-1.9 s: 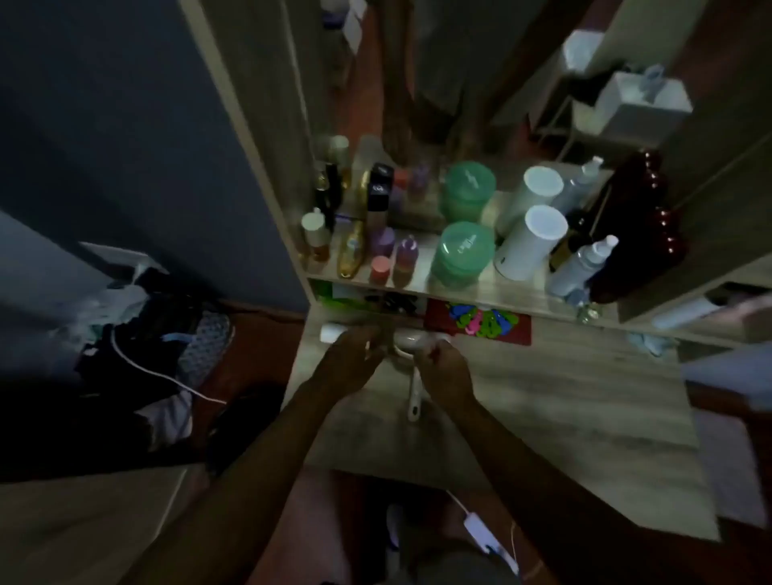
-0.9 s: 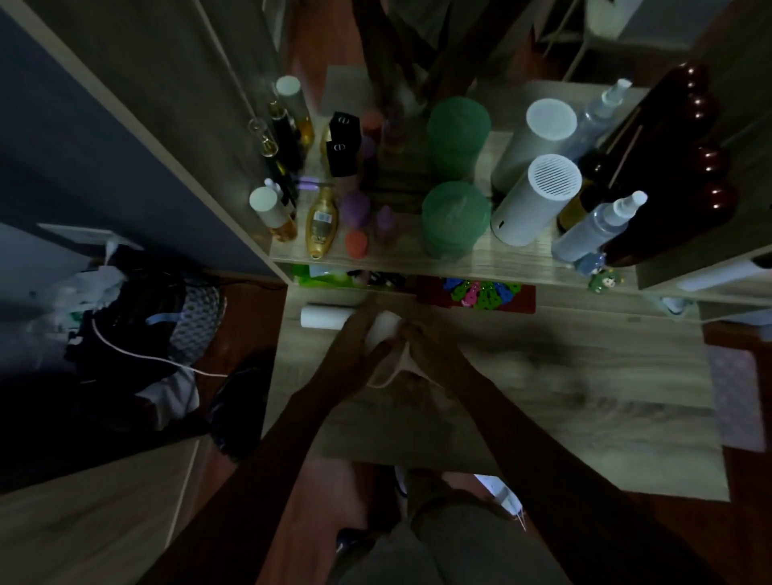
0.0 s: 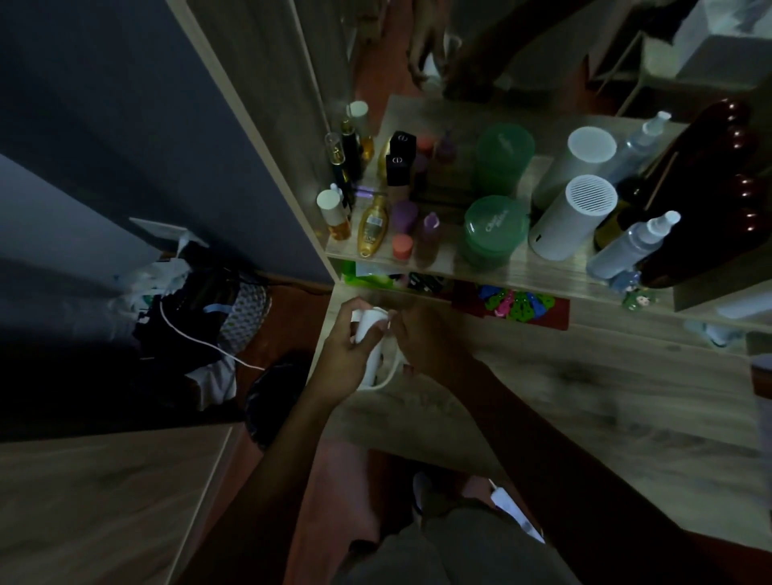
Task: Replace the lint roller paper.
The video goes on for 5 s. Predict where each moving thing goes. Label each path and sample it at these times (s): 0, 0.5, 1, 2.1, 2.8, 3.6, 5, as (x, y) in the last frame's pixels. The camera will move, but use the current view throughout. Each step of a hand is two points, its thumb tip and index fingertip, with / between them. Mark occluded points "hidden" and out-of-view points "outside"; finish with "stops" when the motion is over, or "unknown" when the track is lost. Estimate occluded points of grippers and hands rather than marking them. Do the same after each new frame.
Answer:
white lint roller handle: (398, 359) (401, 362) (397, 364) (441, 377) (451, 374) (466, 372) (466, 372)
thin white lint paper roll: (370, 344) (371, 353) (369, 353) (387, 343) (388, 353) (368, 337) (371, 330)
left hand: (383, 321)/(373, 306) (383, 327)/(378, 319) (379, 323)/(375, 313) (388, 315)/(377, 310) (391, 327)/(386, 325) (361, 320)/(351, 322) (368, 311)/(343, 306)
right hand: (396, 316)/(398, 330) (397, 326)/(399, 346) (390, 336)/(393, 341) (444, 345)/(439, 357) (449, 345)/(454, 333) (386, 360)/(397, 343) (396, 347)/(394, 335)

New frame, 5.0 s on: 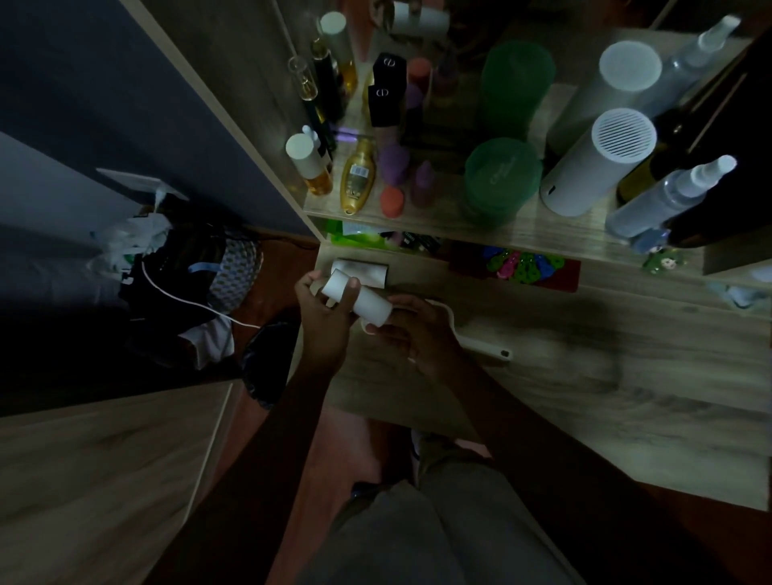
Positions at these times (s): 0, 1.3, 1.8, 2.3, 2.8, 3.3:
thin white lint paper roll: (358, 299) (351, 294) (344, 295) (340, 297) (333, 296) (325, 314)
round white end cap: hidden hidden hidden (376, 312) (389, 319) (400, 329)
left hand: (354, 280)/(327, 272) (347, 275)/(320, 274) (338, 275)/(319, 277) (334, 277)/(317, 282) (329, 277)/(307, 284) (318, 295)/(301, 301)
right hand: (386, 316)/(385, 303) (370, 324)/(389, 303) (362, 322)/(381, 302) (359, 323)/(379, 302) (383, 322)/(390, 309) (407, 328)/(406, 317)

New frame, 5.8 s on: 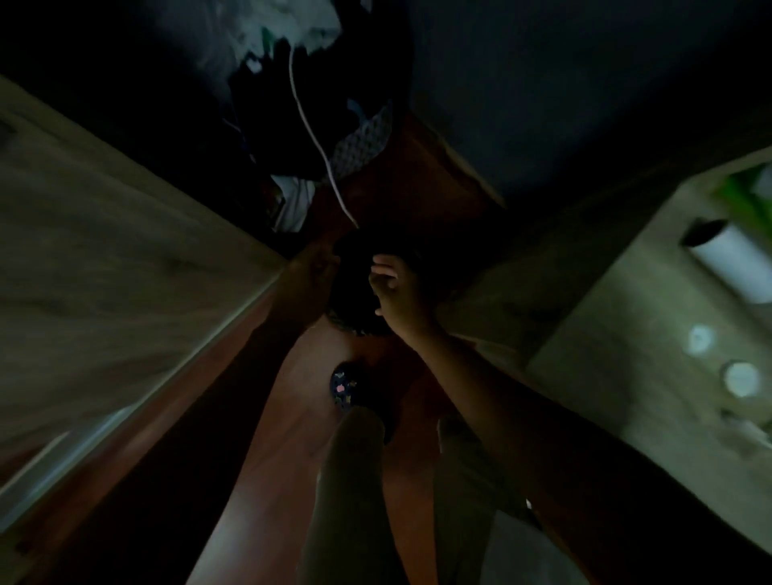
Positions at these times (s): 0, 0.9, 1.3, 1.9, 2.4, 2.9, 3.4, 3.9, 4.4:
thick white lint paper roll: (733, 259) (736, 271) (727, 277) outside outside outside outside outside outside
round white end cap: (741, 379) (759, 383) outside outside outside outside outside outside outside
left hand: (332, 261)/(330, 248) (752, 308)/outside outside/(748, 254) outside outside outside outside outside outside
right hand: (377, 275)/(378, 261) (763, 397)/outside (716, 363)/(721, 319) outside outside unknown

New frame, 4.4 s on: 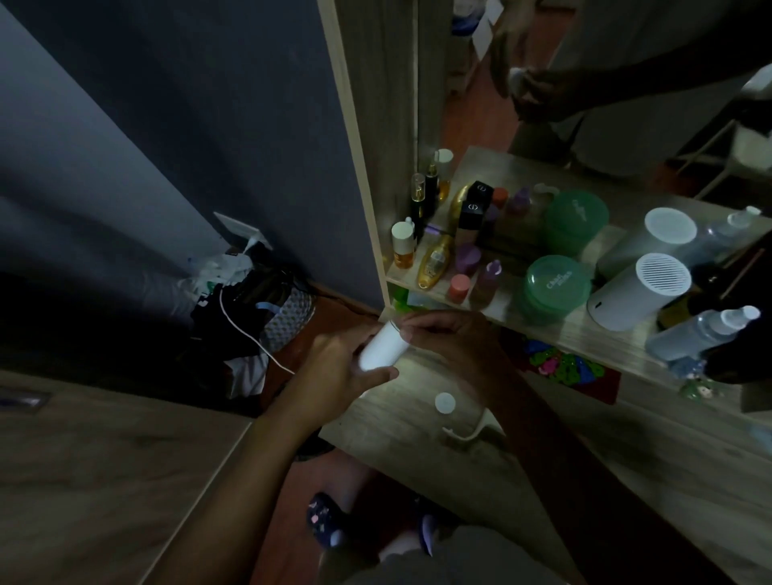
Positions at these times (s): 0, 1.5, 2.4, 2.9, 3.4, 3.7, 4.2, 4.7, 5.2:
white lint roller handle: (484, 421) (484, 421) (484, 421) (484, 421) (484, 421) (484, 421) (510, 410) (554, 400) (496, 424)
thick white lint paper roll: (382, 350) (356, 337) (350, 319) (351, 318) (363, 319) (392, 334) (414, 357) (384, 343) (362, 336)
round white end cap: (445, 403) (417, 363) (369, 335) (369, 336) (388, 344) (411, 364) (429, 388) (406, 377) (382, 381)
round white end cap: (398, 329) (333, 324) (325, 299) (327, 297) (340, 295) (379, 304) (408, 325) (371, 314) (348, 298)
left hand: (400, 371)/(393, 324) (353, 314)/(358, 329) (344, 295)/(349, 304) (347, 295)/(344, 301) (365, 307)/(348, 300) (404, 324)/(379, 308) (426, 356)/(400, 329) (397, 335)/(374, 320) (366, 329)/(353, 305)
right hand: (408, 334)/(403, 322) (418, 362)/(417, 355) (377, 329)/(382, 322) (378, 329)/(386, 324) (394, 340)/(405, 340) (455, 373)/(459, 381) (483, 410)/(489, 415) (443, 345)/(465, 381) (412, 313)/(433, 350)

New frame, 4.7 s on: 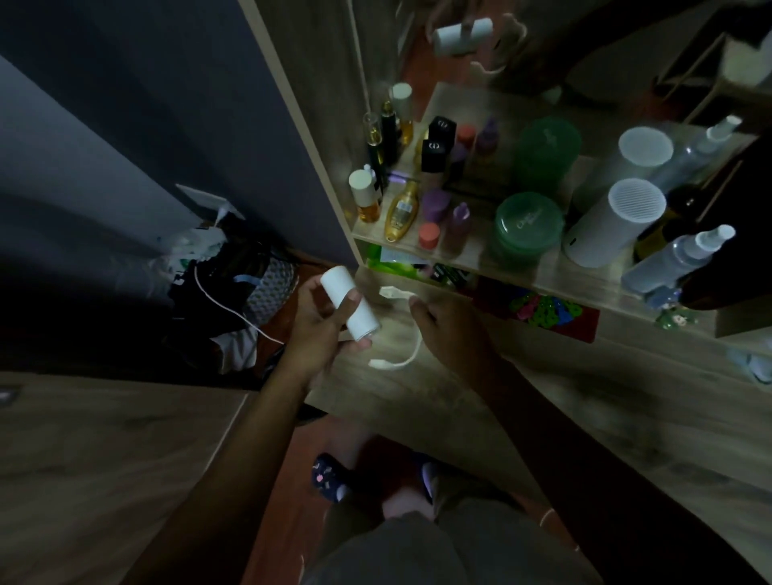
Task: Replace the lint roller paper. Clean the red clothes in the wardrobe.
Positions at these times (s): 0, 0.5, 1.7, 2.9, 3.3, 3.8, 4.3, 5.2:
white lint roller handle: (420, 330) (379, 305) (376, 309) (366, 276) (361, 276) (290, 296) outside outside
thick white lint paper roll: (350, 303) (320, 297) (328, 311) (334, 278) (333, 278) (272, 272) outside outside
round white end cap: (368, 334) (340, 336) (345, 357) hidden hidden hidden hidden hidden
round white end cap: (333, 274) (300, 257) (311, 266) (333, 230) (334, 229) (284, 232) outside outside
wooden sliding wardrobe door: (103, 464) (103, 464) (103, 464) (103, 464) (103, 464) (103, 464) (103, 464) outside
left hand: (360, 293)/(339, 280) (322, 288)/(309, 265) (331, 302)/(318, 274) (338, 273)/(305, 228) (333, 267)/(304, 232) (279, 284)/(246, 244) outside outside
right hand: (413, 299)/(437, 334) (373, 268)/(398, 304) (363, 261)/(383, 293) (365, 247)/(369, 269) (364, 248)/(365, 261) (303, 270)/(316, 293) outside outside

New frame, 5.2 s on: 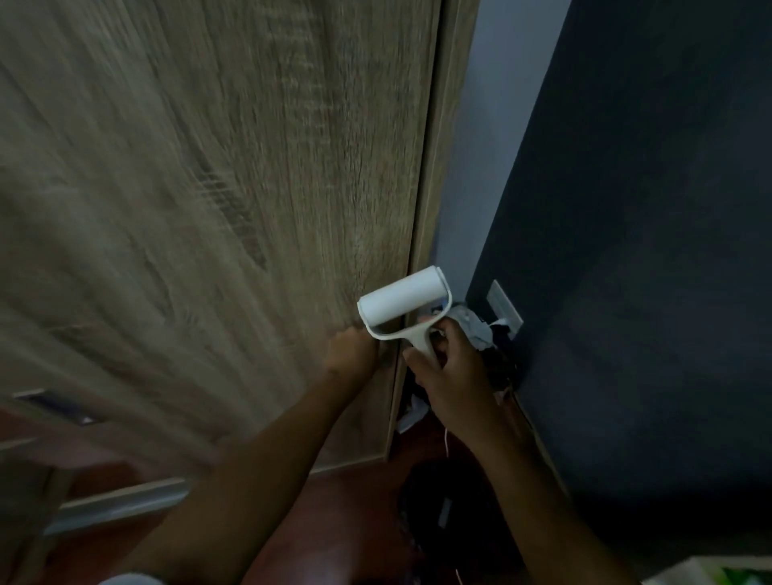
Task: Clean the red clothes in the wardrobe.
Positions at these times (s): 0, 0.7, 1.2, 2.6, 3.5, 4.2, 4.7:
white lint roller handle: (419, 337) (370, 312) (267, 291) (73, 275) (283, 214) (205, 289) (187, 150)
thick white lint paper roll: (403, 296) (339, 275) (235, 257) (21, 236) (248, 181) (155, 286) (125, 121)
round white end cap: (440, 281) (374, 249) (271, 227) (73, 209) hidden hidden hidden
wooden sliding wardrobe door: (229, 229) (55, 263) outside hidden hidden hidden hidden
long red garment on a hanger: hidden hidden (205, 239) (205, 239) (219, 239) (177, 281) (141, 281)
left hand: (383, 341)/(374, 335) (284, 356)/(270, 366) (82, 236)/outside outside (221, 250)/(204, 252) (38, 243)/(66, 242) (37, 249)/(61, 244)
right hand: (406, 347)/(416, 322) (360, 326)/(361, 295) (260, 305)/(265, 296) (60, 285)/(68, 301) (284, 220)/(268, 226) (206, 298)/(195, 299) (190, 156)/(196, 186)

